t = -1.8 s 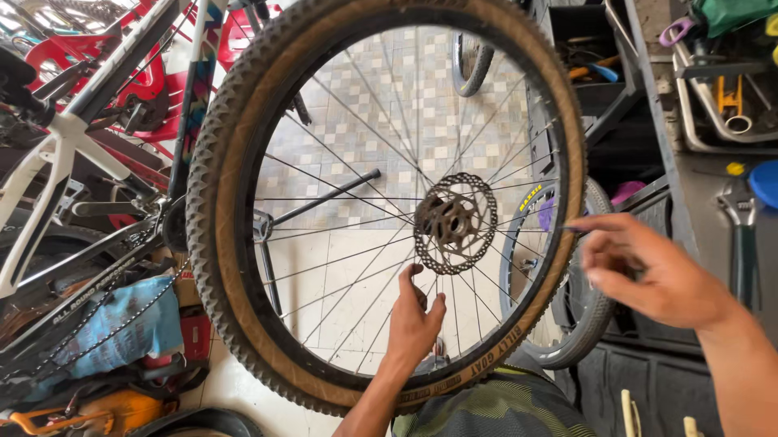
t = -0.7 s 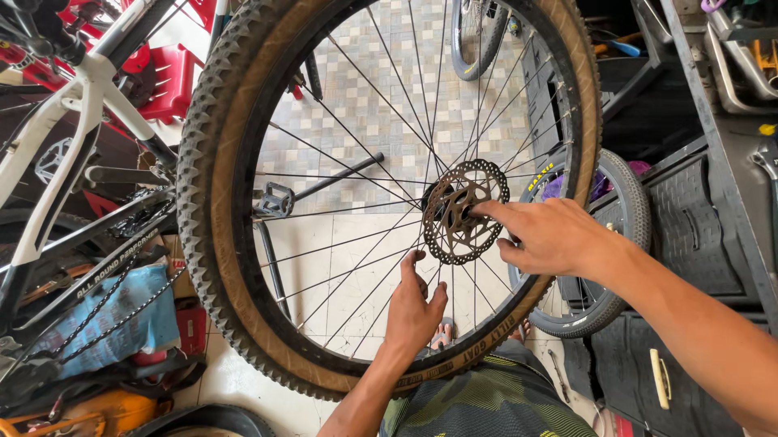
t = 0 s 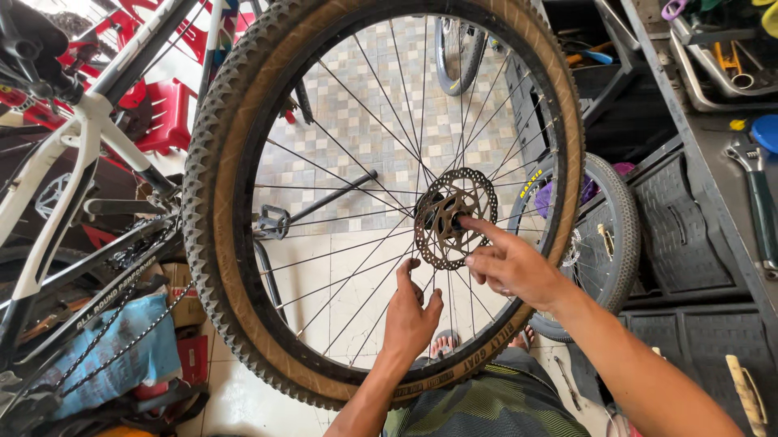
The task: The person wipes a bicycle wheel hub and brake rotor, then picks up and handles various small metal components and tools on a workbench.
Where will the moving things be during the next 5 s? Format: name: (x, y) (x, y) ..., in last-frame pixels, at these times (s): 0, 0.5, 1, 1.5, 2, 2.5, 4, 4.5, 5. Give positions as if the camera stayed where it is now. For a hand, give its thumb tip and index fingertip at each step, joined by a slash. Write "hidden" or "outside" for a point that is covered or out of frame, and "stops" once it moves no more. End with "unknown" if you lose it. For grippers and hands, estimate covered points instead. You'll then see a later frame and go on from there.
tan-wall bicycle wheel with brake rotor: (387, 197) (385, 196) (386, 198) (385, 195) (396, 187) (396, 187) (499, 223) (433, 202) (447, 231)
left hand: (437, 293)/(412, 260) (434, 294)/(410, 261) (435, 294)/(411, 261) (434, 292)/(410, 259) (438, 287)/(416, 253) (439, 287)/(414, 252) (424, 260)/(433, 236) (447, 257)/(488, 236) (420, 260)/(462, 274)
right hand: (474, 261)/(460, 226) (485, 254)/(457, 222) (504, 245)/(482, 211) (506, 218)/(456, 209) (489, 241)/(463, 214) (472, 263)/(463, 216) unknown

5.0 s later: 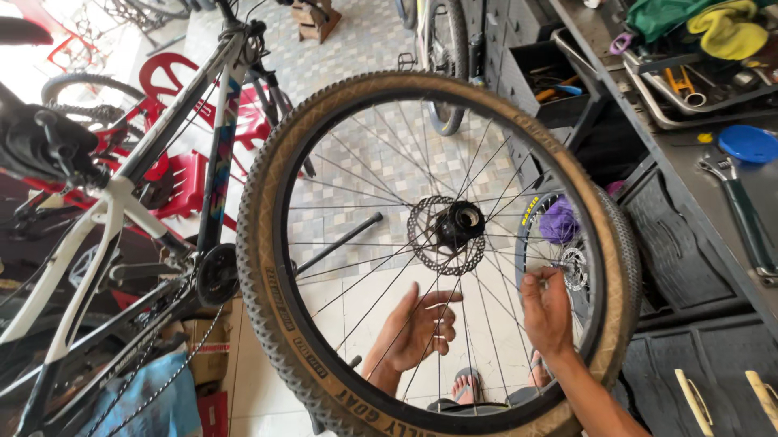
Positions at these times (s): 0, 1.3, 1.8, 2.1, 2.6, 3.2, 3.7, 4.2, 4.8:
tan-wall bicycle wheel with brake rotor: (440, 257) (460, 247) (509, 232) (513, 234) (515, 239) (500, 246) (495, 248) (498, 257) (505, 248)
left hand: (418, 285)/(458, 294) (373, 285)/(349, 247) (403, 242)/(392, 208) (397, 213)/(398, 198) (424, 161)/(437, 145) (535, 162)/(486, 163) (562, 244)/(545, 190) (550, 252)/(554, 235) (488, 319)/(441, 331)
right hand: (527, 278)/(532, 277) (507, 293)/(537, 279) (527, 300)/(562, 288) (530, 304)/(565, 290) (531, 312)/(564, 297) (523, 316)/(552, 300) (520, 314)/(549, 296) (518, 315)/(547, 297) (521, 308)/(549, 295)

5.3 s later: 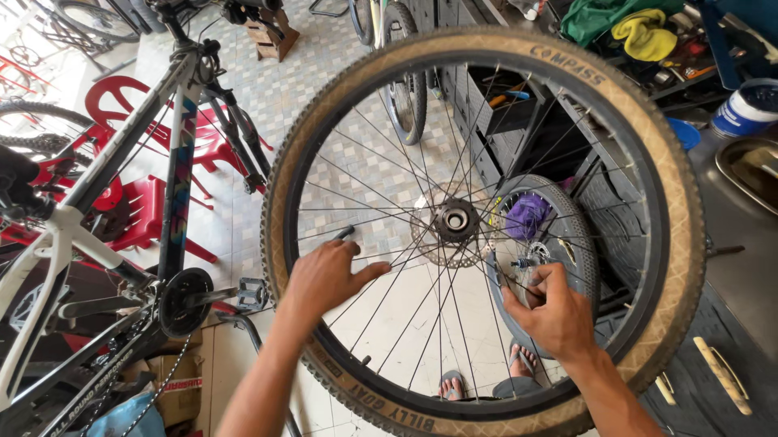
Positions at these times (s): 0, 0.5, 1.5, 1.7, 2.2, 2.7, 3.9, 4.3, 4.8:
tan-wall bicycle wheel with brake rotor: (481, 235) (439, 192) (404, 165) (410, 169) (441, 166) (444, 164) (460, 164) stops
blue and white grease tub: (749, 109) (749, 109) (728, 125) (713, 126) (733, 121) stops
left hand: (392, 275)/(354, 263) (413, 333)/(400, 325) (504, 287)/(488, 295) (533, 265)/(512, 281) (539, 250)/(515, 266) (540, 244)/(514, 258) stops
right hand: (505, 295)/(536, 281) (529, 280)/(564, 265) (711, 148)/(725, 129) (701, 146)/(714, 134) (712, 123)/(733, 101) (593, 198)/(564, 167) (571, 225)/(568, 188) (639, 208)/(572, 181) (580, 229)/(568, 185)

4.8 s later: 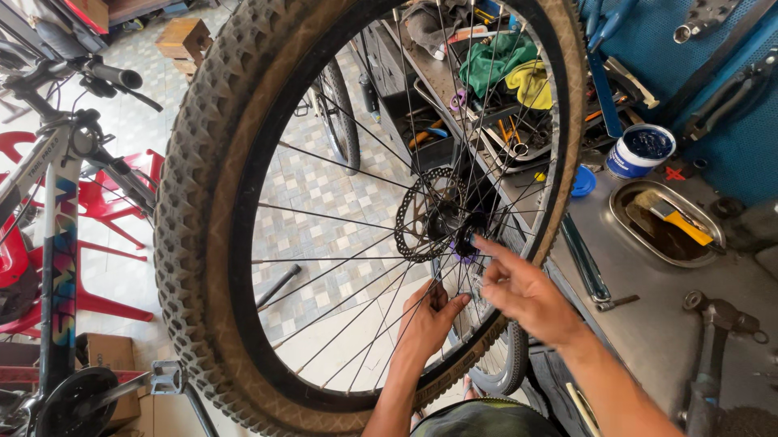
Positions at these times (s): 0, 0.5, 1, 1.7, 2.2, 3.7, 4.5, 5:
tan-wall bicycle wheel with brake rotor: (377, 212) (382, 209) (383, 207) (383, 210) (356, 203) (363, 184) (432, 345) (382, 424)
left hand: (467, 297)/(440, 308) (468, 295)/(441, 307) (468, 296)/(440, 305) (466, 294)/(439, 305) (452, 297)/(432, 305) (448, 312)/(427, 322) (387, 413)/(373, 425) (351, 428)/outside
right hand: (491, 289)/(479, 242) (533, 224)/(478, 221) (508, 280)/(479, 237) (478, 294)/(475, 237) (450, 310)/(465, 247) unknown

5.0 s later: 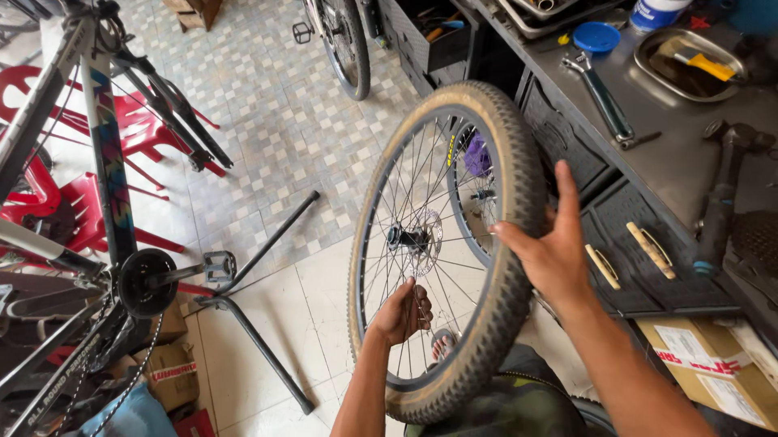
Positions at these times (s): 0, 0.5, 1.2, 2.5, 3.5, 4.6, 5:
tan-wall bicycle wheel with brake rotor: (445, 252) (403, 266) (387, 273) (487, 274) (486, 272) (634, 260) (634, 260)
hammer with black and blue handle: (722, 194) (722, 194) (722, 194) (722, 194) (722, 194) (760, 210) (752, 171)
dark metal hub axle: hidden hidden hidden hidden (777, 259) (668, 233) (646, 235)
left hand: (412, 278)/(420, 298) (402, 300)/(372, 266) (372, 288)/(360, 249) (450, 285)/(474, 267) (475, 300)/(484, 273) (674, 243)/(667, 241) (647, 243)/(641, 244)
right hand: (501, 228)/(560, 163) (409, 222)/(448, 177) (567, 296)/(564, 281) (769, 293)/(776, 290) (762, 275)/outside (712, 278)/(771, 260) (684, 217)/(728, 208)

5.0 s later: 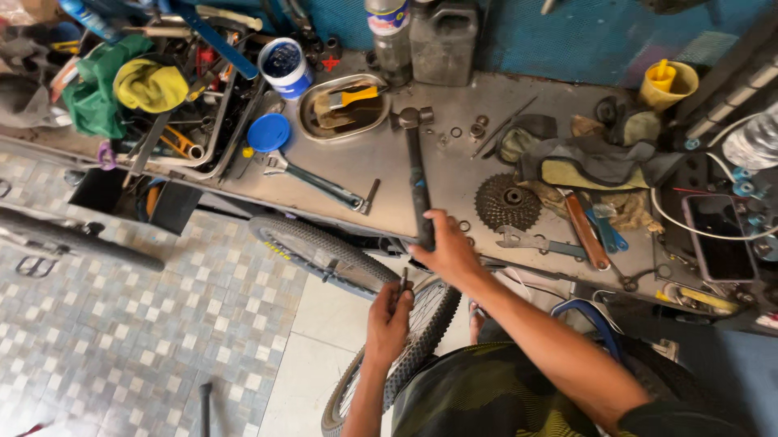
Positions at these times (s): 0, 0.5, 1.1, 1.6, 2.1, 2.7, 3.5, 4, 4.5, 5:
dark metal hub axle: (404, 283) (403, 283) (412, 273) (426, 275) (427, 284) (435, 286) (450, 301) (452, 302) (460, 303) (561, 244)
small silver ring bearing: (469, 242) (469, 242) (474, 234) (457, 267) (452, 277) (455, 278) (466, 302) (465, 302) (482, 298) hidden
left hand: (407, 293)/(408, 289) (408, 290)/(409, 285) (413, 280)/(403, 266) (420, 287)/(413, 271) (426, 293)/(422, 276) (426, 298)/(426, 285) (446, 313)/(441, 303) (447, 312)/(447, 298) (459, 309)/(457, 298) (512, 241)/(501, 233)
right hand: (412, 248)/(431, 213) (497, 228)/(499, 217) (472, 247)/(474, 229) (474, 280)/(459, 249) (469, 291)/(457, 259) (469, 287)/(459, 263) (473, 315)/(468, 281) (468, 315)/(463, 281) (471, 317)/(471, 281) (555, 264)/(554, 253)

